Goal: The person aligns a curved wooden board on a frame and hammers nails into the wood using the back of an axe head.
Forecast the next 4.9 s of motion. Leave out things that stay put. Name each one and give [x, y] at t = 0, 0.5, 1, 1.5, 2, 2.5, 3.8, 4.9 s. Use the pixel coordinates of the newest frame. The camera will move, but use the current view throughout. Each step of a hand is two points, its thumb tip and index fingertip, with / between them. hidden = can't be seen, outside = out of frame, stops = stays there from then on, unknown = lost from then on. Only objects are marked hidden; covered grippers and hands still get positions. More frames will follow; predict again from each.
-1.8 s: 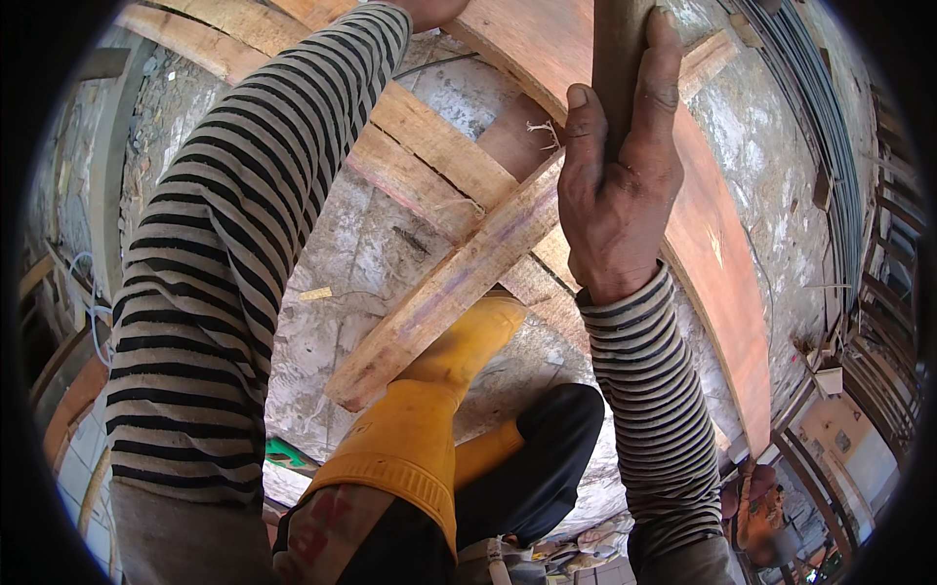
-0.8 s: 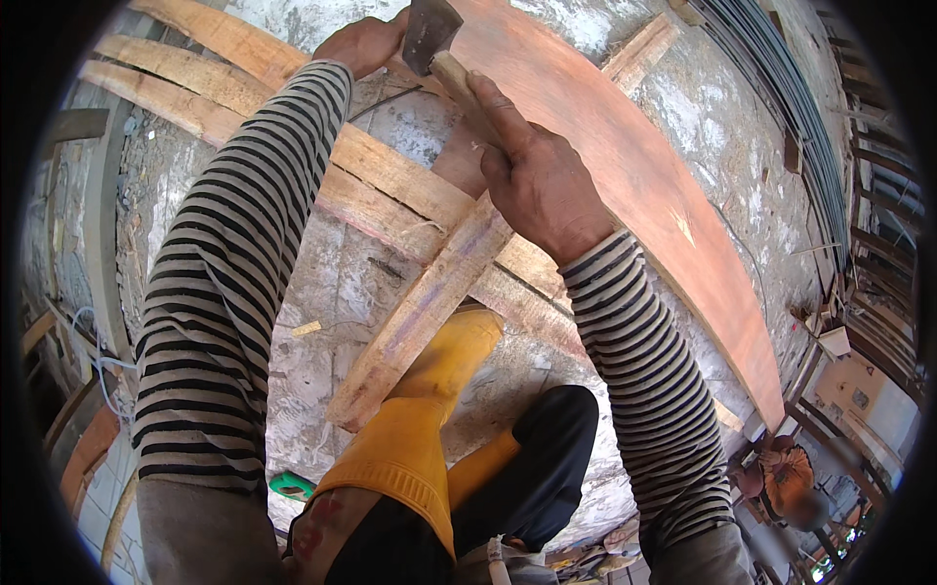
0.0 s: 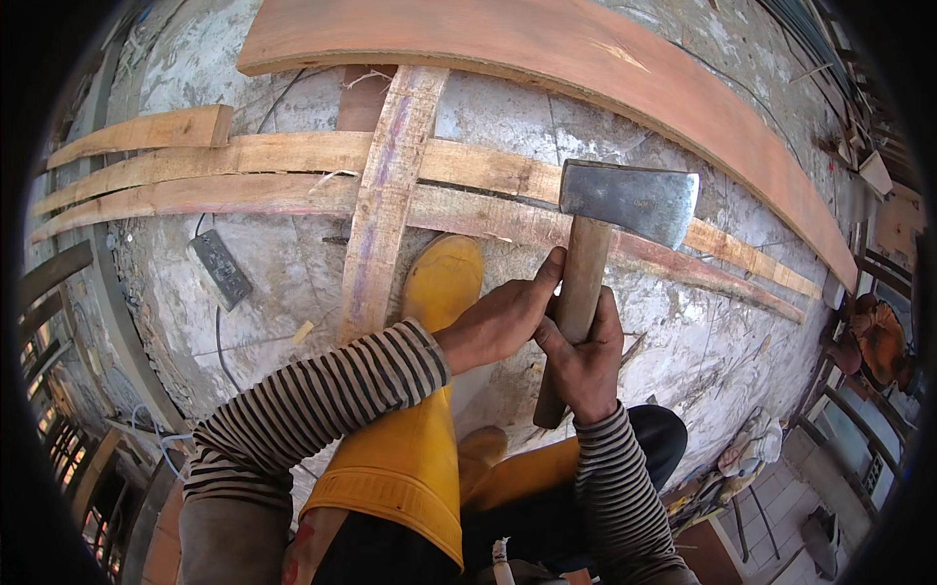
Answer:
axe with wooden handle: [589, 260] [609, 271] [676, 237] [668, 182] [660, 180] [673, 189] [639, 282] [639, 282]
wide reddish wooden board: [608, 66] [608, 66] [668, 96] [653, 90] [640, 87] [661, 97] [618, 75] [618, 75]
left hand: [557, 256]/[553, 299] [578, 291]/[562, 313] [539, 79]/[531, 29] [534, 79]/[526, 29] [534, 80]/[523, 24] [537, 81]/[524, 26] [578, 211]/[579, 230] [546, 204]/[535, 197]
right hand: [535, 321]/[563, 294] [554, 318]/[579, 299] [678, 217]/[665, 221] [672, 162]/[664, 169] [685, 158]/[673, 160] [686, 166]/[673, 166] [567, 272]/[571, 248] [567, 285]/[582, 283]

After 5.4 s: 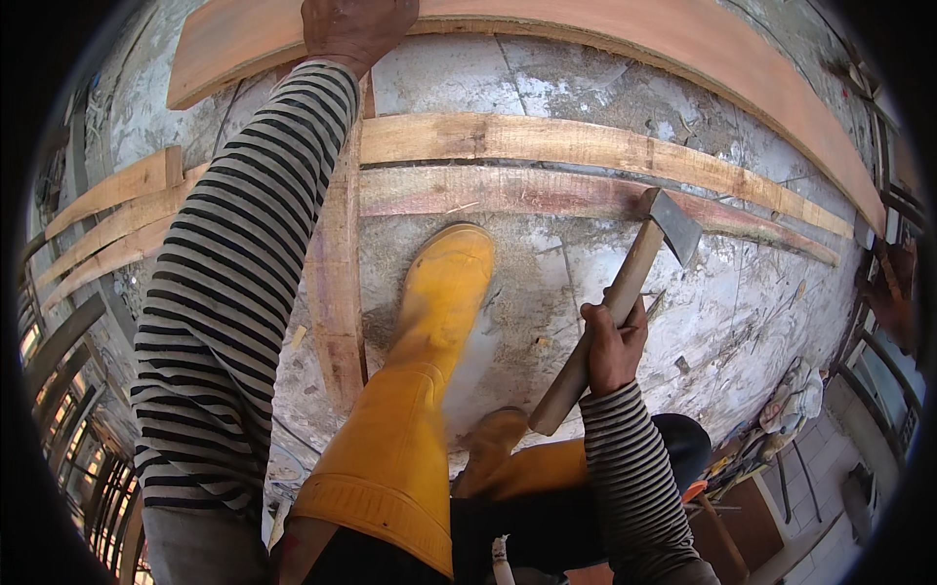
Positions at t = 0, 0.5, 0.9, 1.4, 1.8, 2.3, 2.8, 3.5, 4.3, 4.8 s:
axe with wooden handle: [630, 281] [695, 129] [714, 99] [638, 231] [612, 237] stops
wide reddish wooden board: [578, 12] [567, 4] [556, 5] [636, 4] [684, 25] [692, 27] outside outside outside outside
left hand: outside outside outside outside outside outside outside outside outside/[394, 0] outside
right hand: [588, 307]/[606, 290] [703, 143]/[727, 103] [721, 121]/[746, 95] [626, 260]/[651, 219] [756, 111]/[720, 79] [756, 112]/[727, 68] [764, 106]/[737, 70] [775, 98]/[751, 78] [767, 92]/[747, 76] [767, 97]/[744, 74]

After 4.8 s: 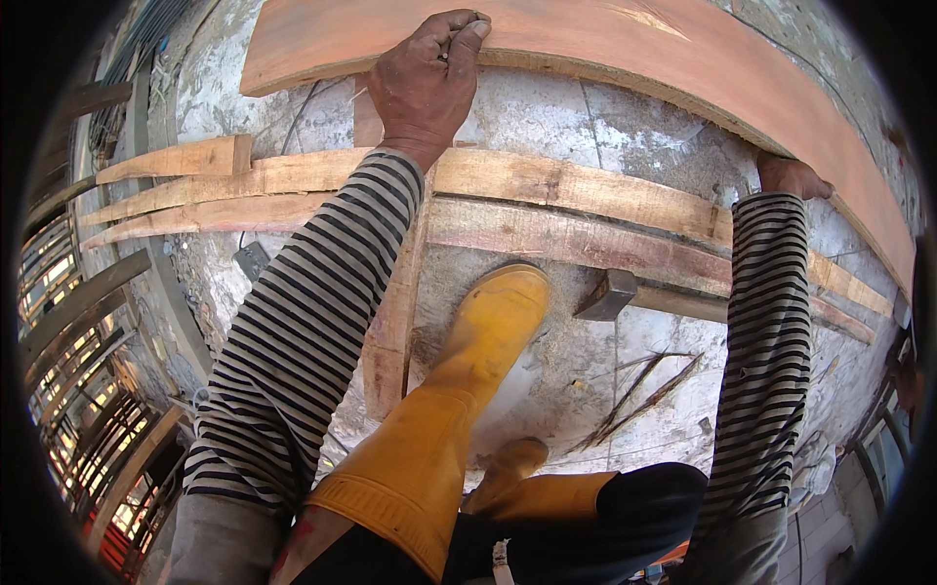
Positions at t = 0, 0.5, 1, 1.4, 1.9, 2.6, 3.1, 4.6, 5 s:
axe with wooden handle: [666, 300] [666, 300] [666, 300] [662, 302] [666, 320] [579, 70] [666, 113] [538, 87] [613, 9]
wide reddish wooden board: [644, 38] [661, 48] [665, 48] [653, 17] stops
small metal nail: [482, 18] [487, 21] [492, 24] [497, 26] stops
left hand: [490, 28]/[479, 24] [494, 24]/[488, 22] [502, 28]/[493, 21] [499, 31]/[493, 29] [513, 39]/[500, 29] [508, 40]/[500, 29] [501, 62]/[492, 44] outside outside
right hand: [834, 176]/[816, 147] [836, 180]/[815, 150] [809, 139]/[804, 144] [671, 299]/[697, 261] [676, 345]/[691, 309] [587, 116]/[626, 117] [658, 131]/[678, 151] [565, 124]/[607, 112] [616, 18]/[639, 62]

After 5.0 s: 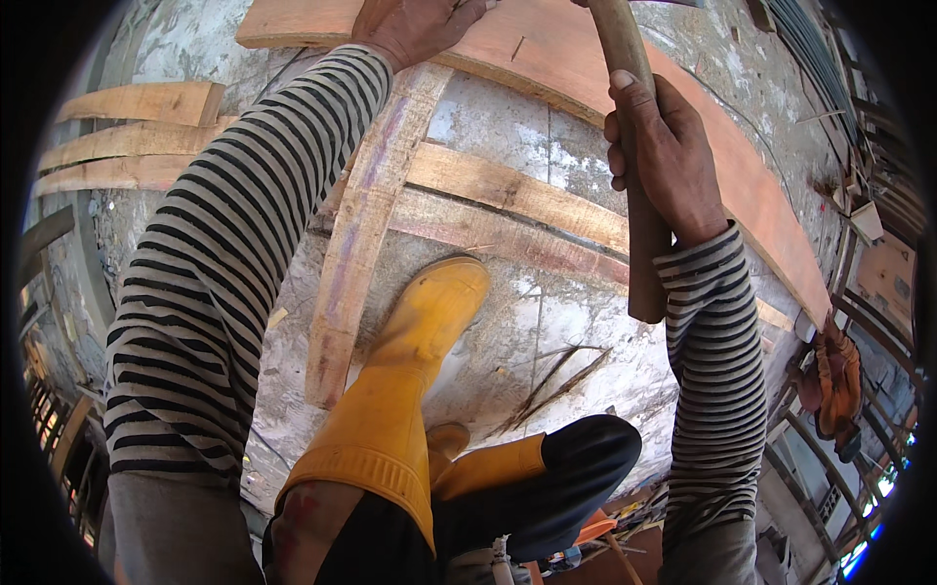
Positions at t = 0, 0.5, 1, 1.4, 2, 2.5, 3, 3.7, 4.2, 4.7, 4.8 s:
axe with wooden handle: [627, 80] [622, 84] [600, 98] [602, 91] [618, 127] [612, 136] [604, 70] [600, 89] [596, 107] [579, 105] [602, 109]
left hand: [485, 10]/[479, 1] [510, 76]/[501, 45] [493, 77]/[500, 54] [495, 77]/[499, 53] [485, 73]/[494, 49] outside outside stops
right hand: [616, 78]/[612, 109] [589, 87]/[605, 104] [567, 112]/[587, 124] [575, 125]/[603, 139] [592, 144]/[612, 162] [589, 146]/[607, 162] [584, 98]/[614, 115] [580, 118]/[608, 130] [552, 137]/[584, 137] [558, 134]/[589, 138] [551, 142]/[581, 145]

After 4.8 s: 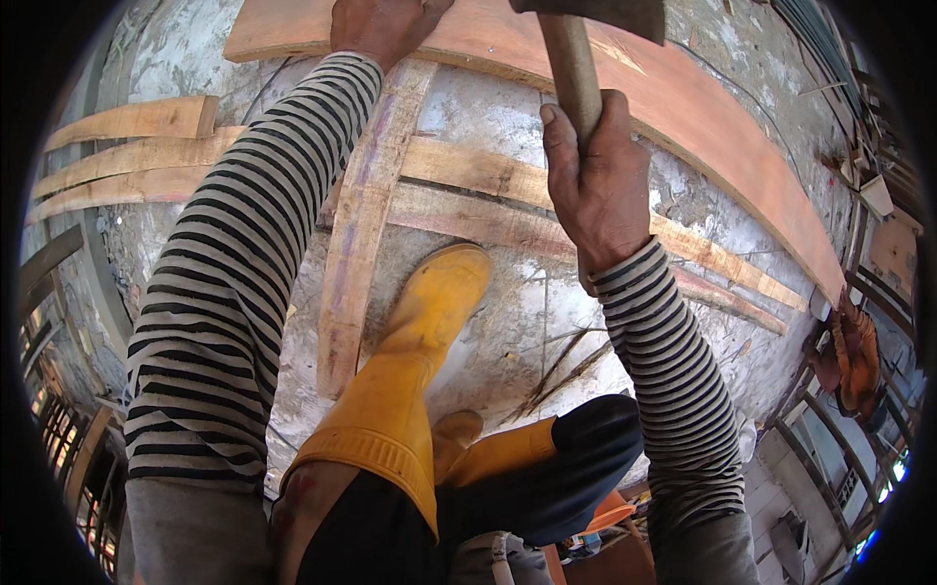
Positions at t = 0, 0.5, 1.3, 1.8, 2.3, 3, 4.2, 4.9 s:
axe with wooden handle: [577, 88] [570, 160] [733, 370] [713, 283] [692, 282] [749, 229] [738, 241] [754, 223]
small metal nail: hidden hidden hidden [686, 288] [716, 145] [709, 153] stops
left hand: outside [486, 14]/[474, 10] [731, 379]/[674, 367] [673, 281]/[671, 270] [706, 142]/[692, 126] [699, 151]/[687, 137] [672, 146]/[679, 110] [662, 145]/[676, 99]
right hand: [540, 127]/[572, 128] [547, 203]/[569, 193] [697, 376]/[710, 358] [691, 289]/[694, 284] [671, 289]/[670, 288] [737, 243]/[746, 227] [728, 253]/[736, 236] [748, 235]/[755, 212]

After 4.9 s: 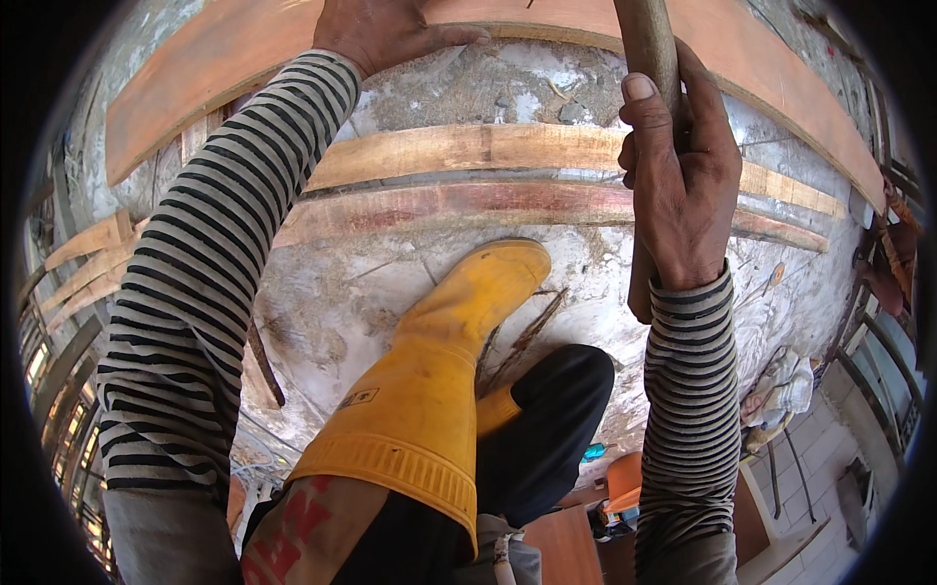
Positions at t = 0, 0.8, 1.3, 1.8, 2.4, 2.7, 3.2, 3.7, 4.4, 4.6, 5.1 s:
axe with wooden handle: [651, 66] [655, 27] [598, 57] [665, 27] [597, 38] [613, 31] [568, 61] [644, 268] [686, 273] [720, 272] [733, 251]
left hand: [479, 34]/outside [478, 42]/outside [487, 40]/outside [473, 39]/outside [478, 42]/outside [478, 44]/outside [469, 36]/outside [645, 230]/[609, 246] [691, 277]/[639, 277] [672, 244]/[646, 274] [684, 258]/[680, 244]
right hand: [633, 88]/[658, 53] [616, 88]/[665, 34] [592, 98]/[625, 58] [612, 74]/[660, 25] [591, 88]/[621, 41] [607, 77]/[638, 34] [570, 107]/[593, 74] [605, 277]/[624, 258] [655, 287]/[669, 269] [688, 277]/[702, 267] [700, 254]/[709, 248]

